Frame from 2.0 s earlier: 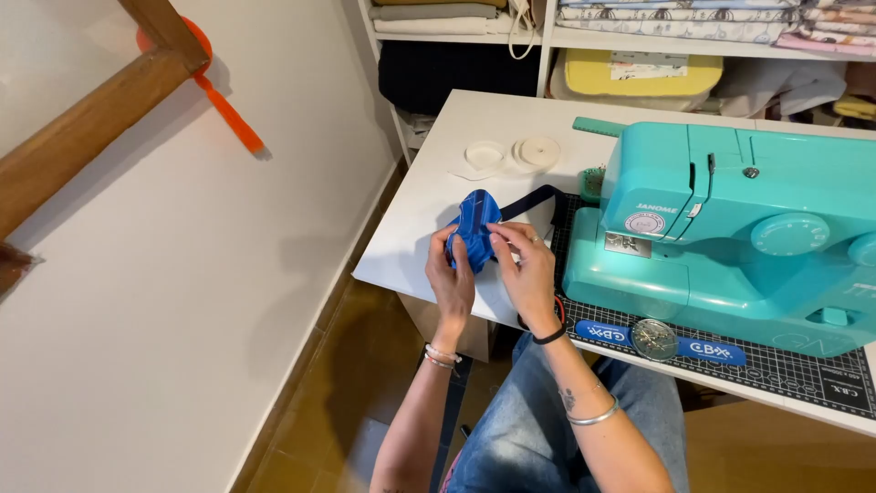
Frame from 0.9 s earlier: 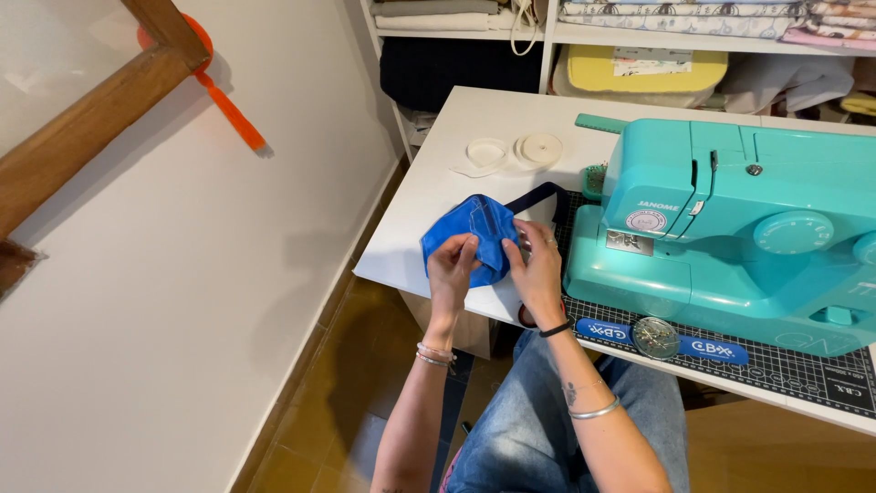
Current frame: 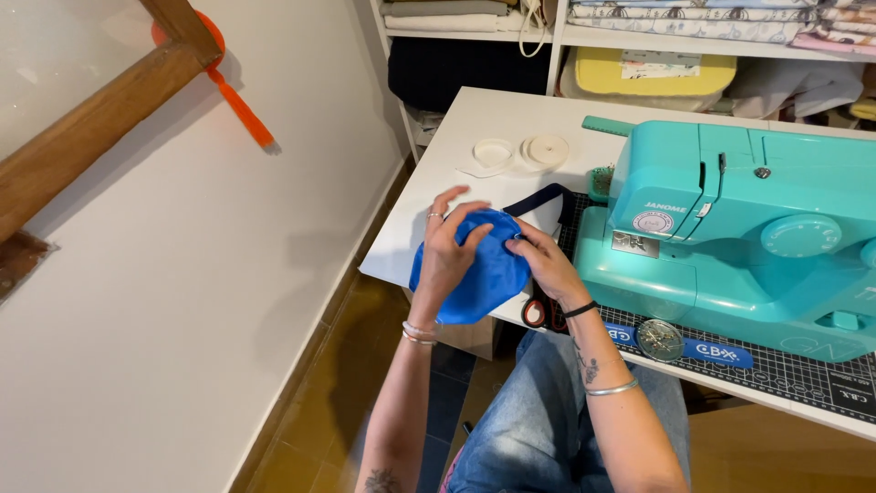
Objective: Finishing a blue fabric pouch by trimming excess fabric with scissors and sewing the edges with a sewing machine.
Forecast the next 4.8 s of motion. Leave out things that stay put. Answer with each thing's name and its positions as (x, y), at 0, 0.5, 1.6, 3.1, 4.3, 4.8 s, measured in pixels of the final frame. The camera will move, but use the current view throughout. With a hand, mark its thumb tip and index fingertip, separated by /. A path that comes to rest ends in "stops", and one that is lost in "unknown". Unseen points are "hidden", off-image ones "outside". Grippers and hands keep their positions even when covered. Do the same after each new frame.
blue fabric pouch: (479, 268) (505, 254) (571, 318) (508, 257) (501, 264) (504, 250)
left hand: (489, 222)/(486, 202) (474, 224)/(485, 232) (549, 263)/(553, 276) (505, 263)/(499, 242) (488, 240)/(484, 245) (475, 230)/(477, 237)
right hand: (504, 241)/(499, 213) (482, 237)/(491, 237) (645, 292)/(650, 276) (552, 245)/(545, 243) (489, 248)/(497, 251) (643, 333)/(645, 335)

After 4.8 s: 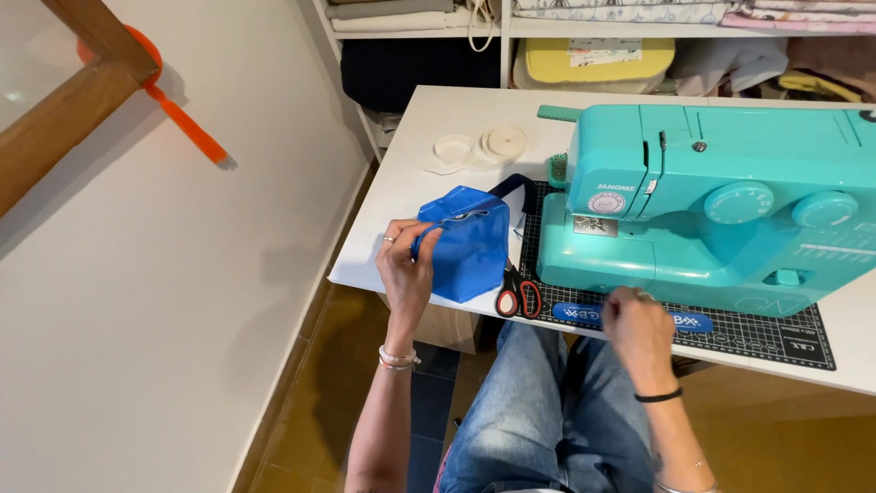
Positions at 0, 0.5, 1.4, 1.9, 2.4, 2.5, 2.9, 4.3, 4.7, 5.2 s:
blue fabric pouch: (465, 242) (484, 258) (466, 257) (478, 246) (470, 252) (469, 255) (468, 251) (467, 246) (485, 237) (482, 247)
left hand: (435, 225)/(438, 232) (454, 230)/(456, 236) (436, 233)/(440, 235) (454, 252)/(466, 249) (458, 259)/(460, 246) (454, 251)/(458, 245) (448, 247)/(453, 240) (448, 241)/(453, 234) (475, 263)/(483, 257) (459, 257)/(467, 225)
right hand: (608, 309)/(610, 311) (578, 275)/(576, 272) (580, 293)/(581, 291) (518, 242)/(509, 232) (507, 247)/(500, 247) (506, 242)/(499, 241) (507, 249)/(495, 251) (497, 243)/(493, 248) (511, 233)/(494, 254) (476, 249)/(474, 248)

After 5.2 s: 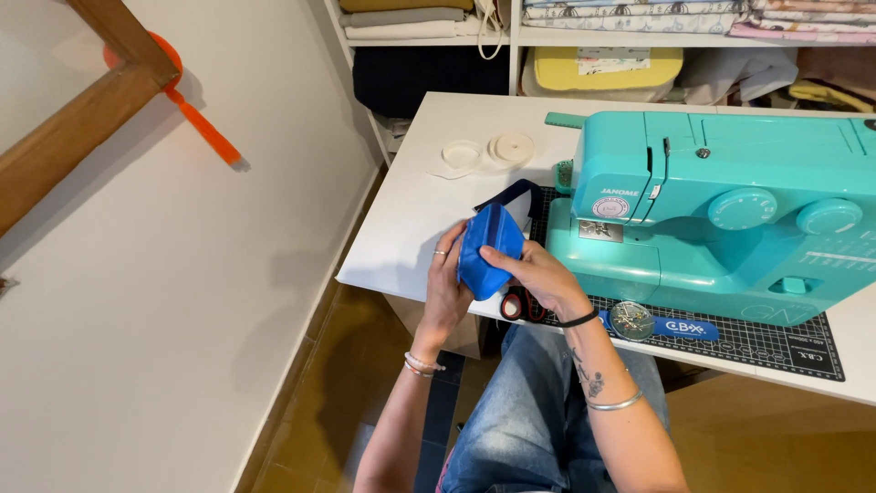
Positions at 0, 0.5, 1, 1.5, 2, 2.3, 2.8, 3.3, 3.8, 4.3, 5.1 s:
blue fabric pouch: (489, 249) (488, 244) (483, 249) (481, 238) (460, 231) (452, 227) (428, 242) (408, 218) (425, 219) (458, 226) (453, 222)
navy webbing strap: (515, 190) (515, 190) (515, 190) (515, 190) (515, 190) (515, 190) (515, 190) (517, 186) (466, 163) (509, 252) (489, 250)
left hand: (466, 259)/(474, 228) (466, 239)/(484, 229) (467, 221)/(462, 239) (448, 210)/(446, 212) (427, 240)/(435, 234) (425, 241)/(425, 232) (411, 228)/(420, 239) (408, 200)/(407, 226) (410, 203)/(414, 205) (448, 215)/(450, 212) (450, 219)/(439, 211)
right hand: (482, 252)/(480, 251) (479, 239)/(477, 235) (473, 236)/(472, 242) (477, 226)/(476, 236) (460, 229)/(454, 229) (446, 228)/(442, 228) (450, 244)/(444, 238) (485, 205)/(474, 195) (464, 158)/(464, 157) (481, 211)/(471, 200) (476, 220)/(481, 203)

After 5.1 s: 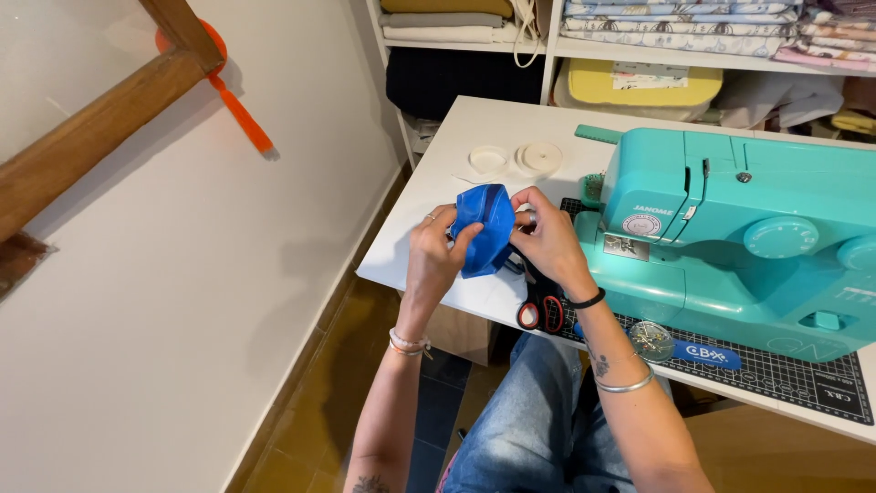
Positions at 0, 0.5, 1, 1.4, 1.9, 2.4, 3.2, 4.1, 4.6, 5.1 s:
blue fabric pouch: (483, 229) (495, 219) (490, 230) (478, 232) (469, 243) (483, 248) (483, 252) (482, 253) stops
navy webbing strap: (517, 260) (507, 278) (511, 281) (470, 274) (474, 289) (478, 307) (487, 305) (483, 315) (476, 317) (456, 311)
left hand: (480, 226)/(469, 217) (471, 217)/(479, 212) (461, 224)/(469, 225) (451, 215)/(456, 218) (446, 204)/(448, 209) (477, 208)/(477, 207) (470, 219)/(467, 226) (486, 229)/(482, 209) (490, 227)/(491, 221) (495, 227)/(499, 222)
right hand: (506, 229)/(512, 213) (506, 215)/(523, 217) (499, 218)/(517, 220) (495, 220)/(519, 216) (485, 239)/(479, 218) (481, 220)/(486, 202) (476, 231)/(485, 216) (491, 222)/(489, 215) (497, 224)/(493, 219) (499, 231)/(493, 226)

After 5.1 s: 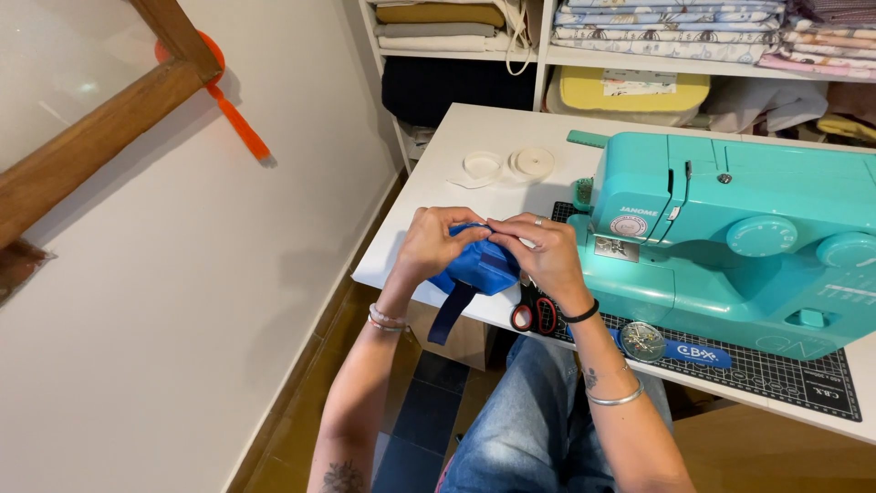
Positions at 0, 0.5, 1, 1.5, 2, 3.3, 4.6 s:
blue fabric pouch: (478, 262) (537, 270) (555, 272) (547, 252) stops
navy webbing strap: (450, 312) (506, 269) (525, 263) (525, 248) stops
left hand: (489, 230)/(492, 225) (575, 241)/(572, 232) (596, 237)/(586, 220) (600, 294)/(613, 259) (606, 284)/(611, 263) (582, 288)/(607, 271) (577, 288)/(607, 268)
right hand: (492, 234)/(487, 229) (577, 263)/(584, 255) (611, 273)/(612, 266) (617, 269)/(614, 259) (665, 233)/(663, 237) (800, 321)/(807, 308) outside/(844, 285)

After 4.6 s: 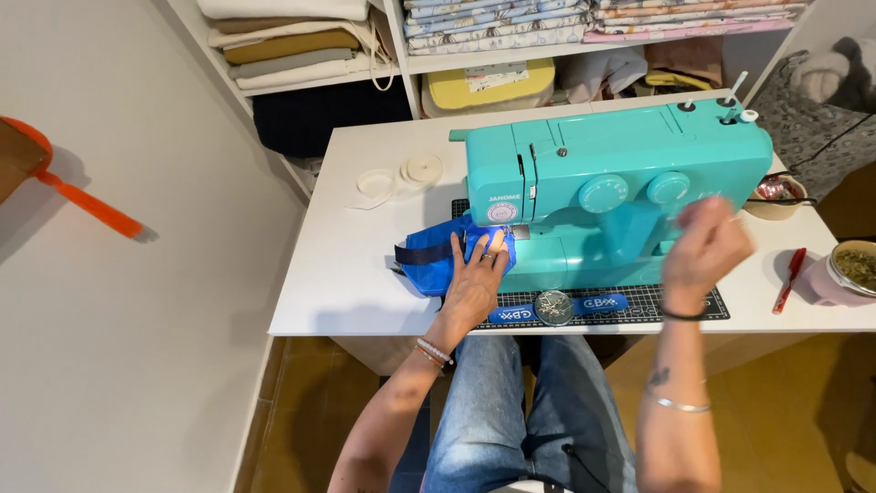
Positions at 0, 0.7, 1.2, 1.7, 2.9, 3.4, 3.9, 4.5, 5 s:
blue fabric pouch: (449, 255) (447, 256) (448, 257) (427, 256) (407, 277) (415, 285) (426, 271) (445, 275) (445, 276)
navy webbing strap: (423, 253) (417, 253) (420, 256) (395, 259) (383, 282) (402, 278) (395, 290) (413, 292) (413, 293)
left hand: (484, 282)/(504, 255) (474, 280)/(500, 254) (491, 272)/(503, 260) (463, 270)/(480, 249) (471, 195)/(461, 178) (431, 251)/(428, 241) (451, 236)/(450, 229) (478, 245)/(474, 237) (477, 246)/(474, 235)
right hand: (723, 203)/(677, 219) (748, 127)/(764, 159) (541, 229)/(540, 228) (547, 221)/(550, 235) (541, 234)/(541, 232) (457, 298)/(451, 297) (468, 260)/(467, 254) (486, 265)/(483, 260) (490, 266)/(484, 262)

